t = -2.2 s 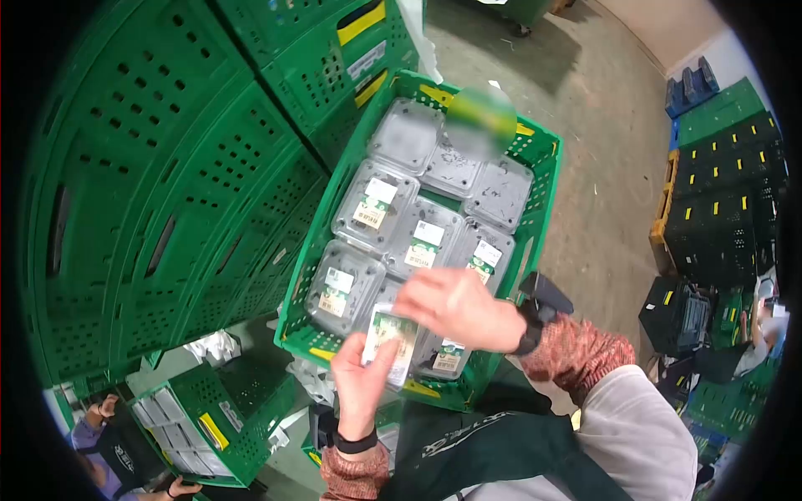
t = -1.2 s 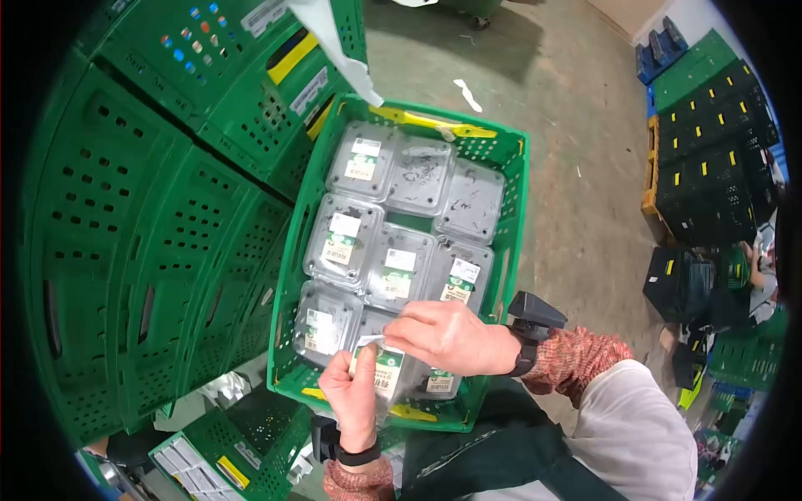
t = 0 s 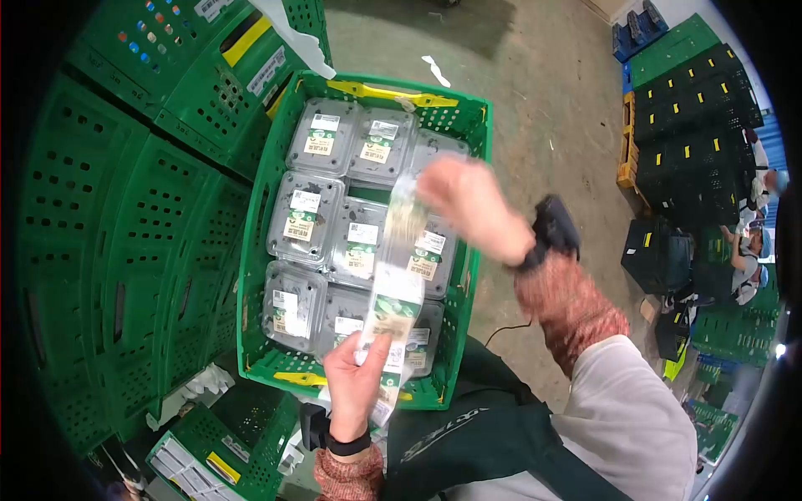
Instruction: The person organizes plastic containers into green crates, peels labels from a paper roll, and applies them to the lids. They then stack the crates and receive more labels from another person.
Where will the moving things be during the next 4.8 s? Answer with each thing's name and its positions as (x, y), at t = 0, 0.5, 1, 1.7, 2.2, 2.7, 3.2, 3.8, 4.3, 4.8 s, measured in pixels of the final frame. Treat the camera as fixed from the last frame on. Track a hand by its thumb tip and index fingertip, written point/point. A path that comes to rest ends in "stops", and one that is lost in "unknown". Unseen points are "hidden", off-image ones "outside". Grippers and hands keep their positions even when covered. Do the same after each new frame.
strip of product labels: (392, 319) (438, 332) (435, 327) (396, 382) (459, 389) (415, 385) (445, 366) stops
clear plastic container: hidden hidden (417, 447) (417, 447) (417, 447) (415, 447) (416, 445) (411, 466) outside outside
pair of clear plastic containers: hidden hidden (394, 430) (394, 430) (394, 430) (394, 430) (396, 432) (403, 435) (363, 490) (333, 473)
green and white label: (405, 215) (372, 214) hidden hidden hidden hidden hidden hidden hidden hidden
left hand: (383, 339)/(384, 335) (362, 414)/(356, 411) outside/(355, 498) (427, 489)/(428, 485) (412, 465)/(414, 461) (419, 450)/(423, 454) (417, 447)/(422, 453) (417, 465)/(420, 471) outside outside
right hand: (421, 204)/(428, 191) (362, 282)/(344, 233) (367, 492)/(360, 495) (385, 463)/(381, 458) outside (385, 487)/(385, 486) (393, 443)/(382, 443) (400, 447)/(392, 445) (364, 493)/(355, 490) outside

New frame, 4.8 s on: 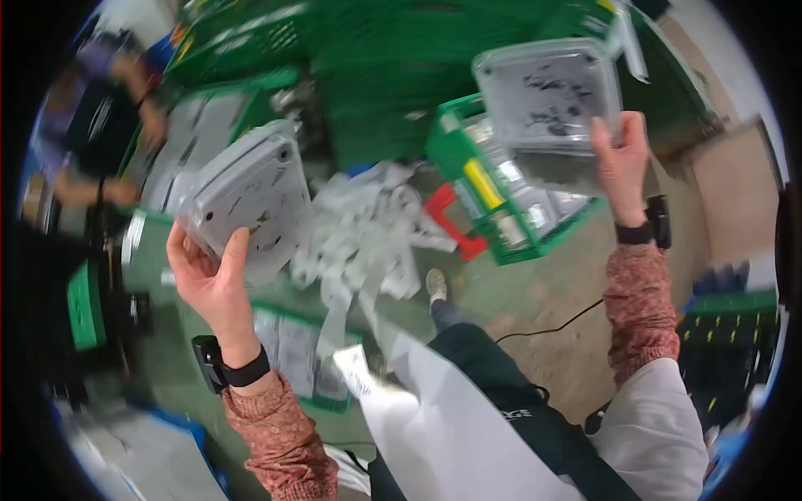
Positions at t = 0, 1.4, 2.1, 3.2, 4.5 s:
clear plastic container: (248, 200) hidden hidden hidden (465, 132)
pair of clear plastic containers: (549, 110) hidden hidden hidden (506, 190)
clear plastic container: hidden hidden (285, 378) (235, 419) (540, 88)
pair of clear plastic containers: (294, 344) (294, 344) (291, 344) (255, 345) (538, 182)
left hand: (239, 235)/(198, 212) (224, 312)/(226, 311) (297, 383)/(307, 381) (253, 434)/(256, 431) (504, 107)/(491, 106)
right hand: (590, 122)/(612, 131) (364, 184)/(359, 180) (278, 348)/(270, 341) (242, 342)/(245, 329) (560, 142)/(568, 152)

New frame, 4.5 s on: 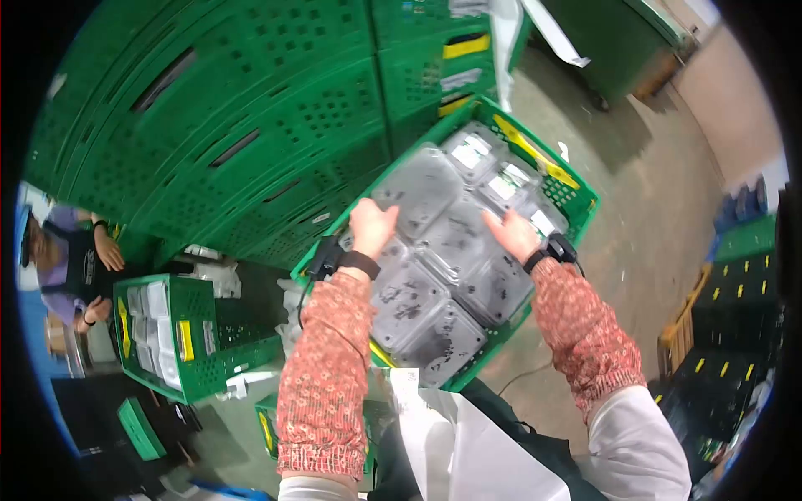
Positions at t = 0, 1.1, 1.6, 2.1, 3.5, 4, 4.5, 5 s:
strip of product labels: (411, 407) (411, 407) (411, 407) (411, 407) (411, 407) (411, 407) (411, 407) (417, 423)
clear plastic container: (292, 448) (292, 448) (292, 448) (291, 455) (219, 392) (474, 141) stops
pair of clear plastic containers: (277, 428) (277, 428) (283, 424) (291, 421) (475, 359) (540, 204) (531, 201) (524, 208)
left hand: (393, 210)/(378, 214) (290, 487)/(293, 485) (297, 454)/(306, 449) (299, 460)/(302, 458) (220, 435)/(218, 420) (465, 138)/(456, 148) (555, 170)/(536, 143) (392, 433)/(399, 424)
right hand: (488, 218)/(506, 219) (245, 462)/(240, 458) (275, 428)/(268, 423) (278, 427)/(274, 421) (519, 386)/(548, 384) (561, 171)/(562, 181) (560, 178)/(568, 164) (448, 412)/(430, 391)

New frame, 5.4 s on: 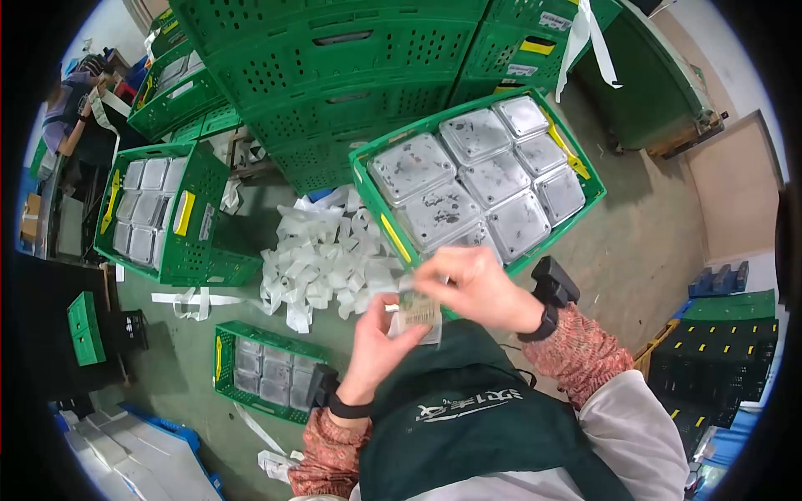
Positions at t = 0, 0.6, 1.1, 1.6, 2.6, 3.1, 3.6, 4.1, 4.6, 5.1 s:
strip of product labels: (416, 319) (394, 269) (416, 270) (388, 259) (399, 277) (438, 270) (376, 283) (306, 314) (378, 282) (476, 274)
green and white label: (419, 308) (411, 161) stops
green and white label: hidden (394, 270) (455, 187) hidden hidden hidden (435, 212) stops
green and white label: hidden hidden hidden hidden (420, 229) (442, 246) (469, 259) stops
left hand: (416, 313)/(412, 316) (392, 255)/(395, 251) (410, 280)/(411, 276) (374, 275)/(388, 266) (380, 298)/(383, 288) (432, 275)/(427, 268) (382, 313)/(391, 295) (262, 354)/(267, 294) (373, 283)/(362, 243) (461, 283)/(467, 277)
right hand: (430, 268)/(431, 260) (417, 177)/(422, 147) (462, 188)/(465, 192) (418, 227)/(420, 211) (448, 219)/(446, 205) (466, 225)/(476, 220) (477, 260)/(491, 249) (371, 342)/(350, 324) (406, 297)/(409, 267) (492, 279)/(496, 264)

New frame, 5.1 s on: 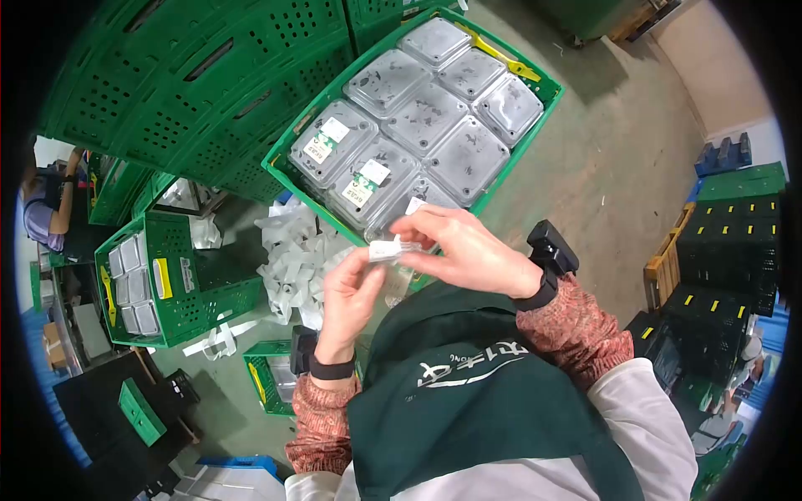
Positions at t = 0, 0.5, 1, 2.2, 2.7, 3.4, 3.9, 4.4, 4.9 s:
strip of product labels: (391, 253) (433, 218) (437, 223) (414, 186) (411, 163) (423, 99) (442, 111) (447, 109) (463, 131)
green and white label: (391, 253) (475, 138) (470, 156) stops
green and white label: hidden (426, 223) (425, 230) (429, 118) stops
green and white label: hidden hidden hidden (414, 190) (384, 68) (392, 64) stops
green and white label: hidden hidden hidden hidden (418, 169) (440, 22) (440, 30) stops
green and white label: hidden hidden hidden hidden hidden (425, 97) (442, 109) (474, 55) (476, 57)
green and white label: hidden hidden hidden hidden hidden hidden hidden (419, 172) (430, 216)
left hand: (383, 265)/(388, 256) (432, 237)/(432, 230) (437, 217)/(437, 209) (398, 175)/(402, 182) (390, 179)/(390, 175) (423, 118)/(419, 115) (437, 131)/(423, 109) (445, 123)/(445, 122) (461, 135)/(456, 118)
right hand: (406, 256)/(404, 237) (482, 144)/(489, 136) (455, 193)/(451, 177) (419, 155)/(423, 148) (390, 76)/(399, 46) (450, 19)/(457, 15) (455, 78)/(444, 76) (484, 53)/(491, 45) (478, 101)/(479, 99)

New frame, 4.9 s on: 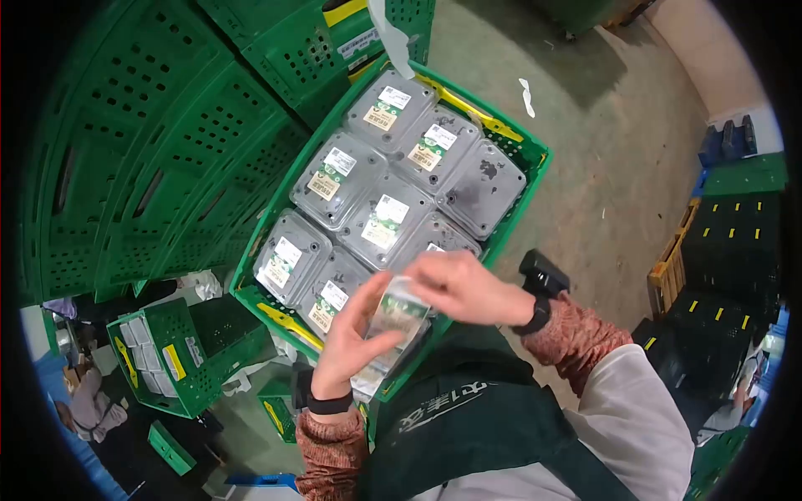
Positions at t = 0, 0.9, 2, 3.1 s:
strip of product labels: (395, 323) (299, 371) hidden hidden
green crate with yellow handles: (391, 225) (388, 227) (208, 448) hidden
green and white label: (401, 311) (485, 193) (485, 193) hidden
left hand: (397, 316)/(392, 289) (296, 389)/(295, 382) unknown
right hand: (412, 284)/(414, 275) (494, 123)/(503, 98) unknown

